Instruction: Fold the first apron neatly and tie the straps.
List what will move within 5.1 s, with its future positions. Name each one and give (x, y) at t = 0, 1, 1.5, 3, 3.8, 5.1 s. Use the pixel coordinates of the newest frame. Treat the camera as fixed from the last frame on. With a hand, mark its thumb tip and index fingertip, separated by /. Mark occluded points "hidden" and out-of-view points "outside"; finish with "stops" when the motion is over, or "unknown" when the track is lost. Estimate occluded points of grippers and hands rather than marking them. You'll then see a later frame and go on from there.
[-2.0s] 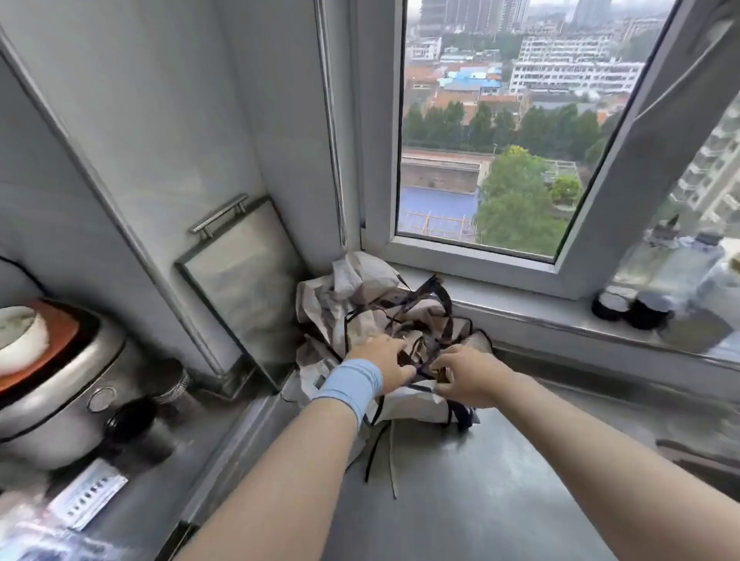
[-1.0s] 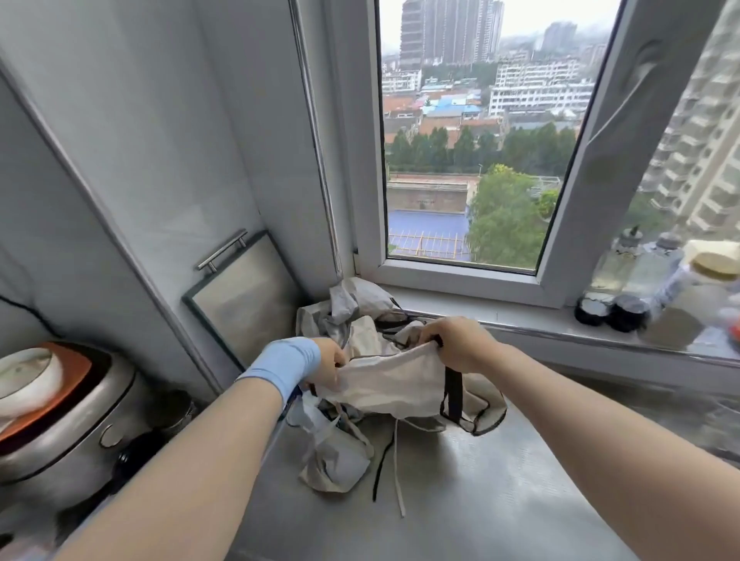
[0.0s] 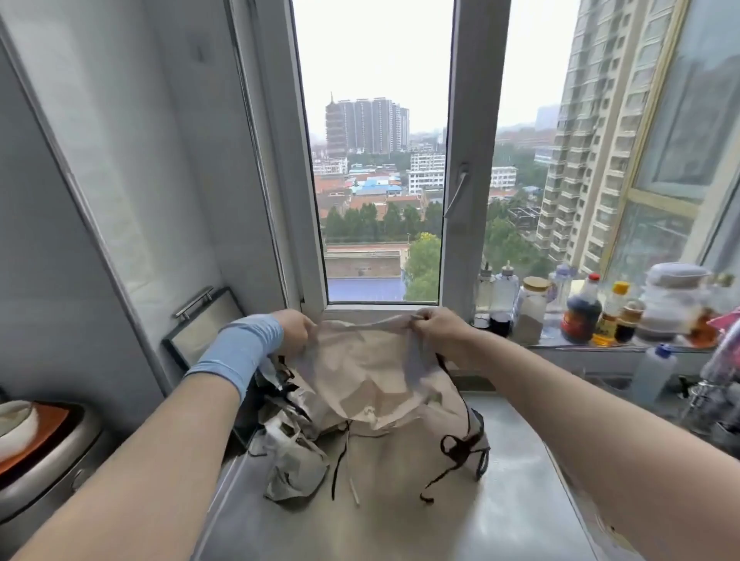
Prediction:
beige apron with black trim and straps: (376, 387) (429, 410) (429, 432) (446, 441) (466, 514) (436, 500)
left hand: (292, 343)/(305, 350) (369, 292)/(370, 298) (392, 378)/(393, 360) (427, 499)/(423, 440) outside/(385, 523) (408, 403)/(414, 389)
right hand: (414, 325)/(408, 337) (463, 292)/(457, 303) (418, 389)/(420, 365) (469, 425)/(462, 428) outside/(479, 499) (451, 415)/(447, 418)

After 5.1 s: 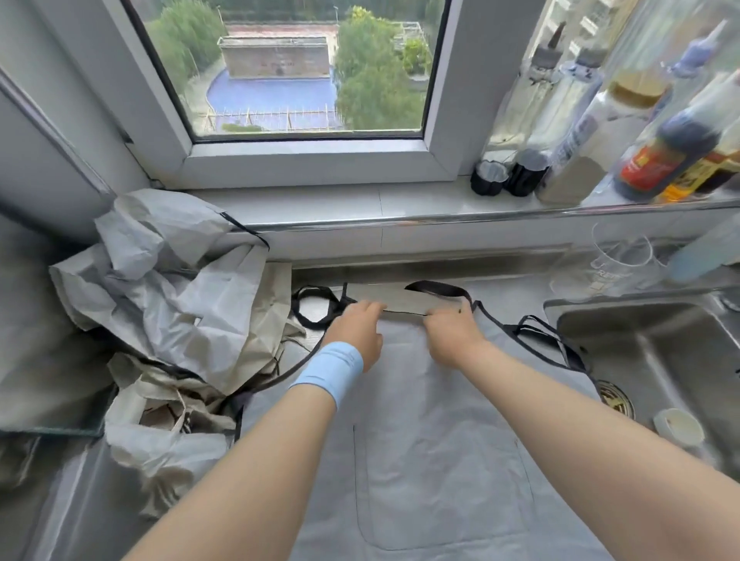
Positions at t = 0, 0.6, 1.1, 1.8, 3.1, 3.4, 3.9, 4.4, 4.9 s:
beige apron with black trim and straps: (428, 474) (444, 493) (450, 493) (457, 504) (445, 492) (443, 469) (443, 433) (440, 422) (445, 435)
left hand: (376, 329)/(382, 301) (379, 389)/(391, 386) (355, 346)/(345, 314) (330, 423)/(330, 434) (361, 355)/(371, 329) (334, 342)/(341, 343) (384, 352)/(368, 323) (394, 355)/(374, 322) (326, 421)/(333, 407)
right hand: (441, 333)/(431, 333) (484, 385)/(471, 395) (438, 359)/(440, 331) (451, 337)/(432, 337) (499, 345)/(466, 323) (495, 327)/(479, 327) (446, 340)/(432, 306) (422, 347)/(415, 312) (412, 402)/(401, 380)

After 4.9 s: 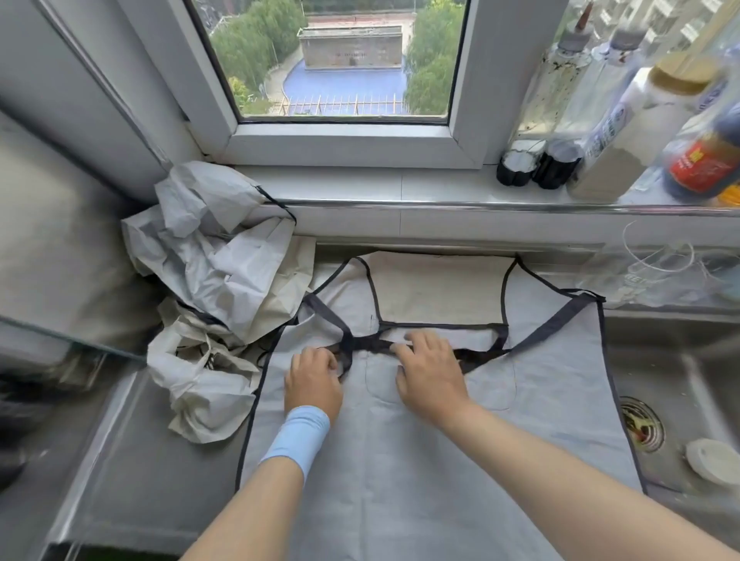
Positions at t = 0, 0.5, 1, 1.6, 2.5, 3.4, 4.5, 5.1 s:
beige apron with black trim and straps: (434, 411) (440, 425) (438, 441) (479, 456) (451, 429) (454, 387) (425, 375) (431, 393)
left hand: (325, 378)/(333, 368) (281, 443)/(257, 435) (289, 465)/(281, 427) (439, 453)/(442, 431) (389, 346)/(396, 332) (394, 218)/(400, 227) (340, 308)/(342, 300) (363, 320)/(348, 287)
right hand: (406, 375)/(400, 354) (377, 475)/(372, 447) (355, 498)/(350, 449) (493, 418)/(492, 399) (439, 336)/(425, 319) (412, 271)/(422, 240) (355, 256)/(353, 258) (381, 347)/(385, 313)

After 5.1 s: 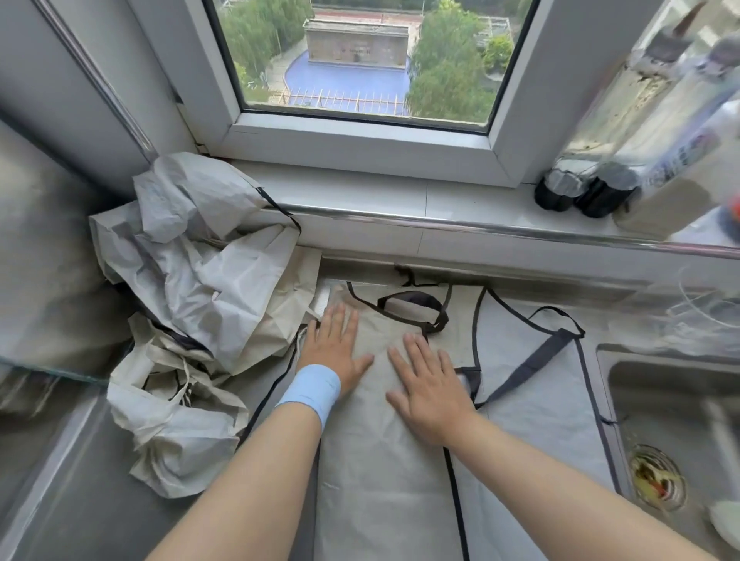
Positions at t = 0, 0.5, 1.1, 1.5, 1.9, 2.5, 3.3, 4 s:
beige apron with black trim and straps: (445, 445) (435, 468) (452, 481) (452, 492) (446, 548) (381, 498) (455, 484) (456, 436)
left hand: (369, 351)/(353, 310) (377, 440)/(364, 374) (495, 538)/(508, 484) outside/(531, 529) (550, 497)/(526, 489) (328, 498)/(314, 462) (379, 413)/(372, 377) (430, 322)/(427, 333)
right hand: (390, 387)/(394, 344) (391, 458)/(393, 416) (533, 543)/(540, 492) outside/(632, 544) outside/(506, 542) (408, 500)/(394, 455) (450, 425)/(431, 397) (419, 344)/(416, 351)

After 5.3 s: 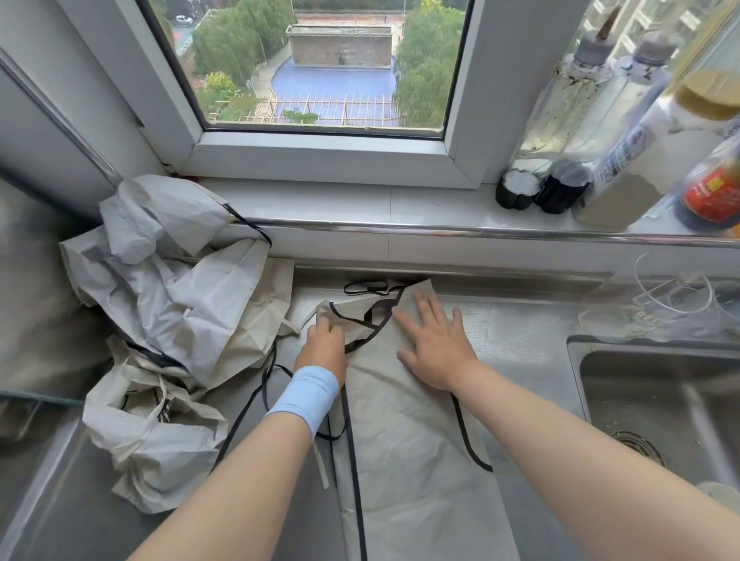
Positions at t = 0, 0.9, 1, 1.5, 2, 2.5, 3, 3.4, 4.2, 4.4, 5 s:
beige apron with black trim and straps: (410, 434) (400, 446) (403, 445) (397, 453) (394, 482) (386, 489) (374, 513) (376, 497) (402, 411) (403, 406) (391, 399)
left hand: (336, 355)/(333, 331) (366, 401)/(366, 376) (385, 422)/(361, 373) (378, 462)/(388, 437) outside/(392, 524) outside/(387, 552) outside outside (386, 405)/(393, 383) (388, 424)/(383, 379) (372, 452)/(381, 448)
right hand: (401, 347)/(398, 307) (378, 389)/(383, 347) (388, 400)/(391, 356) (409, 443)/(409, 399) outside/(405, 536) outside outside (412, 512)/(431, 544) (438, 350)/(435, 351) (444, 370)/(430, 333) (410, 487)/(412, 448)

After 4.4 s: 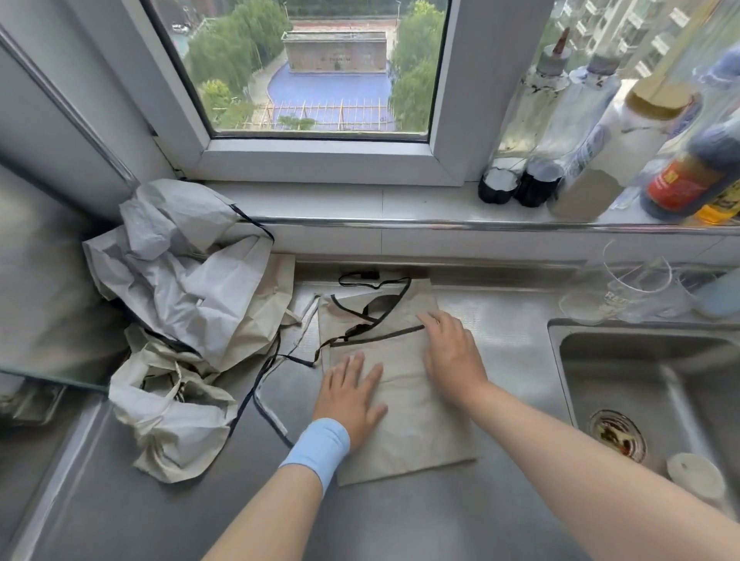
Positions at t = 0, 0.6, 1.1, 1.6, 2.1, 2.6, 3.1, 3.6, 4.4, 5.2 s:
beige apron with black trim and straps: (397, 384) (386, 377) (382, 377) (372, 444) (378, 418) (384, 414) (378, 419) (378, 417) (375, 399) (381, 385)
left hand: (383, 400)/(379, 361) (368, 424)/(377, 421) (352, 457)/(375, 427) (341, 468)/(320, 466) (333, 395)/(322, 393) (395, 422)/(393, 386) (354, 429)/(346, 388) (370, 452)/(374, 414) (344, 431)/(340, 415) (365, 398)/(376, 379)
right hand: (434, 350)/(420, 317) (403, 453)/(405, 420) (410, 432)/(422, 430) (450, 458)/(454, 458) (426, 384)/(436, 394) (426, 397)/(425, 357) (403, 404)/(411, 359) (416, 417)/(399, 388) (416, 412)/(416, 408) (408, 364)/(420, 355)

